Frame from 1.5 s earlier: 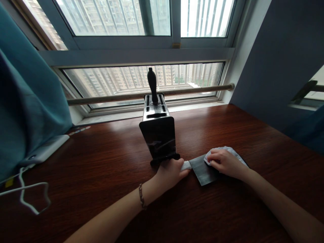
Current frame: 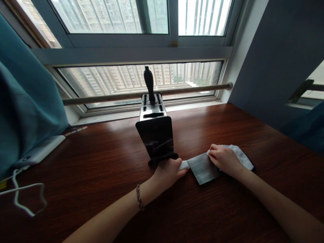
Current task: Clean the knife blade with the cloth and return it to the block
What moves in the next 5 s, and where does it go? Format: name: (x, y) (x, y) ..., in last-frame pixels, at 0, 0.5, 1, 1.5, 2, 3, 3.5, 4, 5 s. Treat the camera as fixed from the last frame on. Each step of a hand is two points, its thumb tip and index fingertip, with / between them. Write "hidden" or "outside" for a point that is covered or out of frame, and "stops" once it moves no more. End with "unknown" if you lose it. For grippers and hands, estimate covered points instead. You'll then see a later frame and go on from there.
cleaver with white handle: (200, 167) (199, 168) (200, 167) (197, 173) (198, 169) (217, 155) (201, 167) (202, 167) (200, 175)
white and black cloth: (236, 154) (229, 154) (242, 156) (220, 154) (227, 172) (208, 185) (236, 172) (240, 162) (204, 156)
right hand: (210, 153)/(212, 158) (205, 161)/(205, 165) (215, 152)/(218, 158) (200, 166)/(198, 167) (207, 157)/(209, 159) (200, 181)/(193, 163) (226, 163)/(219, 153) (238, 150)/(235, 146) (201, 159)/(199, 150)

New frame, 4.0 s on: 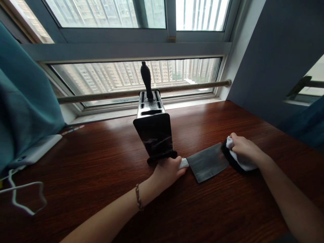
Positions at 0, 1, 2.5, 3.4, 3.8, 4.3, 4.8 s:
cleaver with white handle: (200, 164) (198, 172) (199, 166) (198, 168) (198, 168) (196, 169) (184, 163)
white and black cloth: (238, 159) (203, 153) (204, 144) (209, 156) (207, 154) (208, 154) (204, 171)
right hand: (235, 147)/(233, 143) (199, 156)/(198, 147) (203, 152)/(199, 144) (206, 151)/(205, 150) (205, 150)/(206, 153) (211, 163)/(209, 165) (200, 180)/(196, 171)

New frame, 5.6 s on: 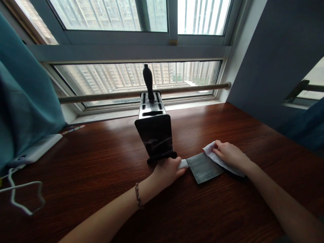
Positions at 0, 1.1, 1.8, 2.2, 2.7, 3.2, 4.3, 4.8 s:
cleaver with white handle: (199, 167) (200, 166) (197, 172) (189, 163) (199, 166) stops
white and black cloth: (219, 157) (226, 160) (209, 158) (209, 162) (223, 161) (240, 178) (245, 174) (225, 152)
right hand: (214, 149)/(216, 150) (219, 146)/(221, 148) (200, 158)/(203, 159) (200, 164)/(203, 163) (216, 150)/(219, 151) (225, 156)/(229, 160) (229, 161)/(233, 161) (214, 144)/(219, 143)

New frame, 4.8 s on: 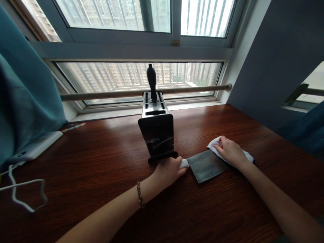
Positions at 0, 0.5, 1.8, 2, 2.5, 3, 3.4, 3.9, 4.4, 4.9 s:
cleaver with white handle: (200, 165) (201, 165) (200, 166) (200, 166) (198, 165) (169, 103) outside outside (90, 30) (106, 38)
white and black cloth: (225, 153) (237, 152) (233, 156) (235, 154) (230, 154) (242, 146) (232, 149) (226, 153) (226, 155) (226, 156)
left hand: (185, 167)/(178, 167) (185, 166)/(179, 166) (185, 170)/(179, 167) (185, 170)/(178, 169) (179, 167)/(174, 164) (119, 137)/(98, 135) outside outside outside/(60, 0) outside
right hand: (215, 144)/(220, 144) (217, 148)/(215, 145) (215, 148)/(214, 147) (214, 144)/(213, 144) (223, 134)/(223, 143) (246, 126)/(244, 133) (232, 129)/(229, 137) (225, 132)/(223, 140) (223, 133)/(220, 142) (223, 133)/(220, 142)

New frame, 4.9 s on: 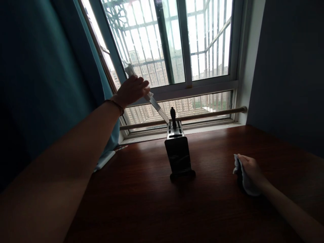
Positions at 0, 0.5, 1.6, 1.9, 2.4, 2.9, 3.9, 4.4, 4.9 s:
cleaver with white handle: (152, 101) (162, 96) (167, 113) (169, 123) (268, 103) stops
white and black cloth: (245, 178) (244, 177) (243, 178) (243, 178) (243, 176) (232, 162) (227, 163) (305, 165) outside
black and steel knife block: (178, 151) (178, 151) (178, 151) (178, 151) (178, 151) (189, 150) (209, 147) (274, 143) (275, 141)
left hand: (148, 88)/(146, 90) (163, 81)/(160, 85) (165, 102)/(175, 99) (165, 112)/(178, 112) (162, 118)/(152, 106) unknown
right hand: (237, 153)/(237, 163) (236, 154)/(237, 163) (234, 155)/(236, 164) (234, 155)/(236, 164) (237, 154)/(236, 162) (231, 148)/(227, 151) (226, 145)/(227, 148) (307, 144)/(308, 146) outside

